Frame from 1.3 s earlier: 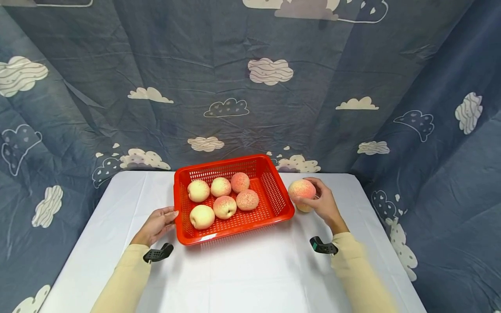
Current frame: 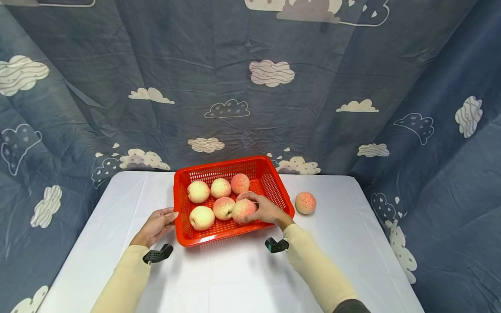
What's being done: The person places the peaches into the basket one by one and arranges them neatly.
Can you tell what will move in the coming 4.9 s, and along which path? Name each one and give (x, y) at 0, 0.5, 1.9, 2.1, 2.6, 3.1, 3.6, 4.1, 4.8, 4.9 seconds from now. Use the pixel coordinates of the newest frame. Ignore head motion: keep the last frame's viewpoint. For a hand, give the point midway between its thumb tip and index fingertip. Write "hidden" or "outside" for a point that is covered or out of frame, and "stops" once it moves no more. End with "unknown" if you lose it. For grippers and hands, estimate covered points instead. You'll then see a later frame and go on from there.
right hand: (247, 209) (243, 213) (242, 215) (245, 213) (270, 203) (295, 190) (310, 188) (309, 197) stops

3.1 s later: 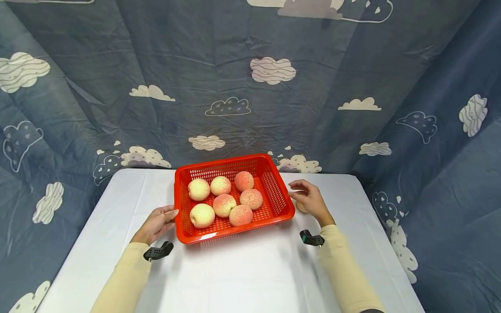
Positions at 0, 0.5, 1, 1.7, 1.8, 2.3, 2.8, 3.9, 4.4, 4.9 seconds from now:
pink and yellow peach: (305, 203) (305, 203) (306, 202) (307, 201) (308, 200) (310, 193) (303, 189) (266, 206) (262, 207) (261, 207)
right hand: (295, 188) (311, 187) (310, 195) (310, 197) (312, 196) (313, 189) (306, 186) (270, 204) (267, 207) (266, 209)

